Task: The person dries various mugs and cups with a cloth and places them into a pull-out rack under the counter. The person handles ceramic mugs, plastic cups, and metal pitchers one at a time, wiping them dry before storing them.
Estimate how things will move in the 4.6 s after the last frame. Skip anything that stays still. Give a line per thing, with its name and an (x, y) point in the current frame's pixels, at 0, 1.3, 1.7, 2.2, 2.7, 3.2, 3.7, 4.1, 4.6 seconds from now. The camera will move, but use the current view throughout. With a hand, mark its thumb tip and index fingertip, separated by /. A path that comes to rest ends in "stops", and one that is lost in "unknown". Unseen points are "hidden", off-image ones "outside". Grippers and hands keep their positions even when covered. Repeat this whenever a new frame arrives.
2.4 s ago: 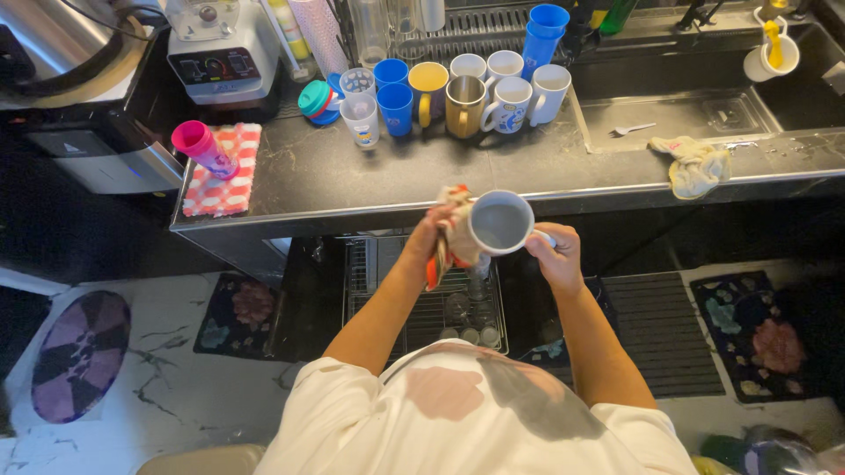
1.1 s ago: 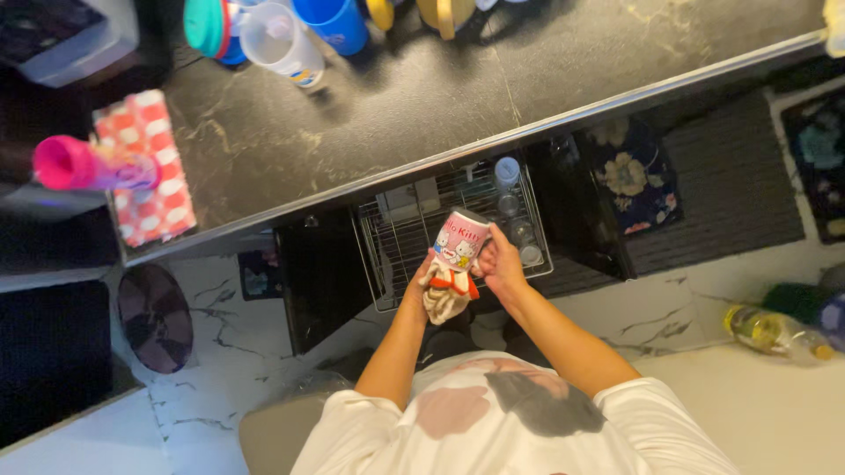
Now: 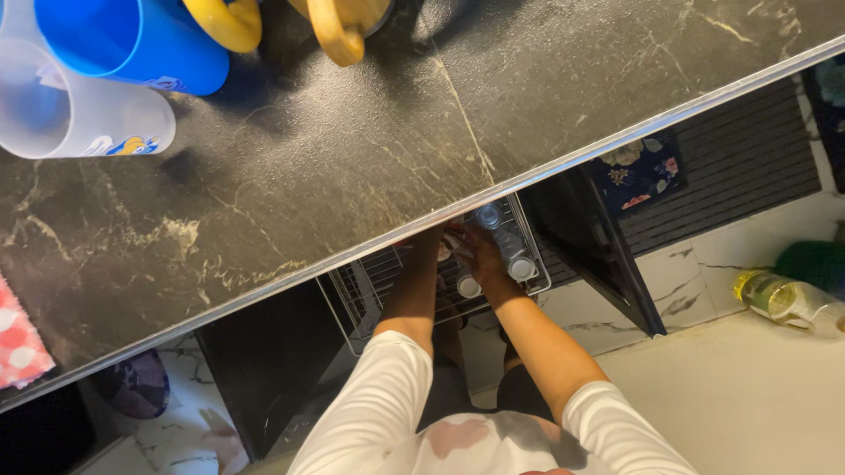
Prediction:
cream cloth with orange trim: (445, 247) (454, 278) (468, 326) (438, 341) (403, 378) (634, 331) (574, 387) outside (536, 434)
white mug with small black print: outside outside outside outside (657, 110) outside outside outside outside
left hand: (419, 174)/(437, 178) (476, 224)/(471, 236) (504, 308)/(495, 320) (441, 270)/(475, 302) (307, 303)/(417, 313) (642, 323)/(626, 285) (683, 363)/(653, 320) outside/(612, 440) (620, 419)/(615, 374)
right hand: (468, 226)/(460, 224) (471, 247)/(486, 217) (541, 308)/(529, 305) outside (662, 104)/(648, 146) (696, 401)/(660, 373) outside outside outside

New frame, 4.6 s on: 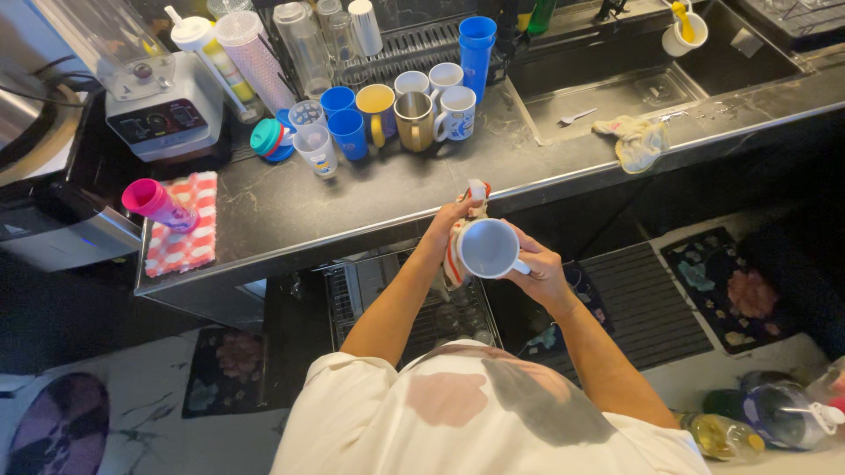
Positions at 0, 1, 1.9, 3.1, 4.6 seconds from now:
cream cloth with orange trim: (461, 237) (489, 229) (514, 300) (515, 305) hidden
white mug with small black print: (488, 248) (506, 255) (529, 249) (527, 251) (515, 245)
left hand: (482, 197)/(487, 205) (493, 232)/(482, 207) (533, 283)/(536, 251) (509, 283)/(527, 253) (513, 263)/(518, 241)
right hand: (494, 273)/(495, 255) (507, 257)/(514, 256) (541, 234)/(530, 210) (552, 242)/(540, 202) (526, 232)/(517, 203)

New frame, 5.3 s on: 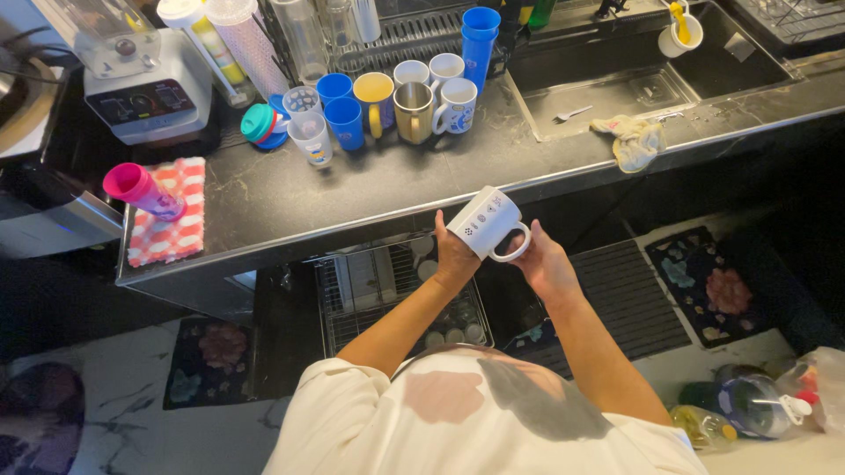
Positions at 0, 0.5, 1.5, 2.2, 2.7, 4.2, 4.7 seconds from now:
cream cloth with orange trim: hidden (462, 272) (456, 228) (416, 344) (394, 339) (413, 330) (412, 215)
white mug with small black print: (485, 222) (484, 238) (483, 260) (428, 281) (395, 296) hidden hidden
left hand: (491, 237)/(487, 219) (446, 282)/(461, 271) (476, 253)/(475, 230) (405, 298)/(423, 305) (380, 306)/(392, 310) (409, 293)/(417, 299) (398, 190)/(408, 178)
right hand: (537, 221)/(521, 233) (528, 228)/(525, 245) (481, 261)/(477, 259) (433, 296)/(433, 301) (400, 319)/(397, 313) (405, 302)/(403, 290) (422, 131)/(428, 121)

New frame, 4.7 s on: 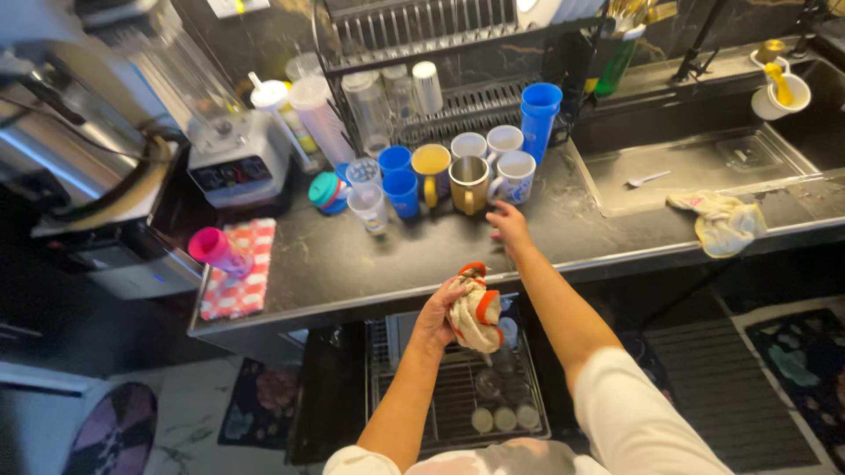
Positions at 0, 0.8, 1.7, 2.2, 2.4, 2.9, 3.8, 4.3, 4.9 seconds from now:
cream cloth with orange trim: (475, 311) (460, 271) (519, 347) (542, 298) (494, 381) (539, 389) (528, 320) (520, 387) (516, 381)
white mug with blue cartoon print: (515, 177) (531, 223) (529, 303) (553, 343) (540, 350) (556, 331) (549, 338) (540, 339) (535, 338)
left hand: (462, 285)/(472, 269) (456, 257)/(454, 235) (507, 274)/(532, 279) (539, 335)/(538, 306) (534, 386)/(534, 358) (555, 364)/(558, 332) (544, 358)/(523, 314) (535, 348)/(541, 326) (537, 355)/(540, 325)
right hand: (488, 212)/(495, 199) (552, 229)/(541, 240) (567, 303)/(565, 312) (554, 316)/(556, 327) (539, 348)/(552, 344) (559, 335)/(557, 284) (563, 298)/(538, 300) (567, 331)/(553, 281) (550, 318)/(535, 280)

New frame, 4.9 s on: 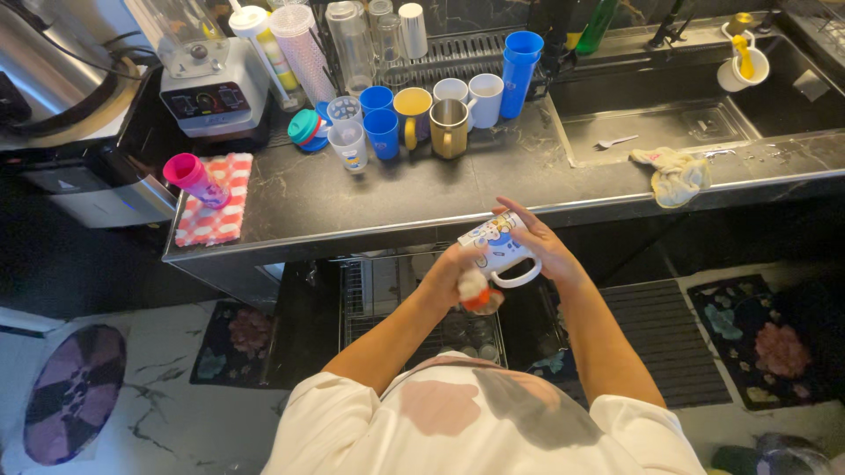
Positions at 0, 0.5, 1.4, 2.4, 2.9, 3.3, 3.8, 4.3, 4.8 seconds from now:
cream cloth with orange trim: (477, 292) (457, 295) (455, 228) (436, 246) (453, 233) (436, 258) (410, 354) (400, 352) (410, 321)
white mug with blue cartoon print: (496, 245) (495, 259) (498, 220) (482, 259) (470, 263) (466, 248) (419, 326) (418, 318) (425, 303)
left hand: (497, 267)/(504, 245) (488, 283)/(497, 258) (513, 259)/(510, 229) (457, 206)/(461, 217) (469, 198)/(480, 212) (434, 240)/(450, 227) (407, 318)/(417, 318) (402, 327)/(410, 327) (416, 303)/(419, 297)
right hand: (513, 236)/(503, 204) (515, 225)/(502, 221) (523, 223)/(511, 227) (491, 277)/(504, 273) (485, 273)/(500, 277) (474, 261)/(492, 271) (433, 326)/(439, 318) (431, 323)/(426, 321) (435, 310)/(426, 305)

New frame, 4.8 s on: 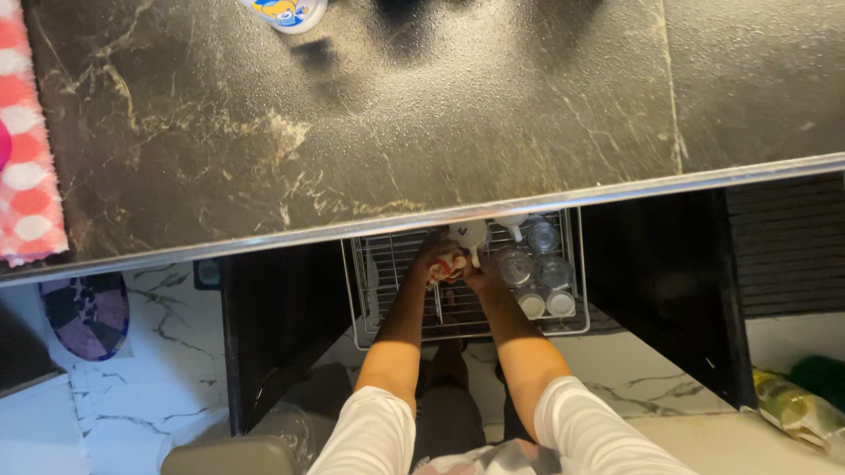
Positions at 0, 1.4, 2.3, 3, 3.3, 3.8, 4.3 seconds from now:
cream cloth with orange trim: (445, 267) (447, 259) (442, 248) (462, 257) (471, 255) (483, 297) (531, 283)
left hand: (454, 238)/(459, 225) (449, 228)/(452, 230) (450, 208)/(450, 203) (461, 215)/(461, 213) (475, 216)/(474, 215) (466, 252)/(479, 253) (525, 268)/(536, 205)
right hand: (482, 238)/(468, 229) (466, 189)/(474, 183) (449, 222)/(466, 204) (470, 231)/(478, 222) (482, 237)/(494, 215) (478, 282)/(479, 265) (627, 181)/(620, 170)

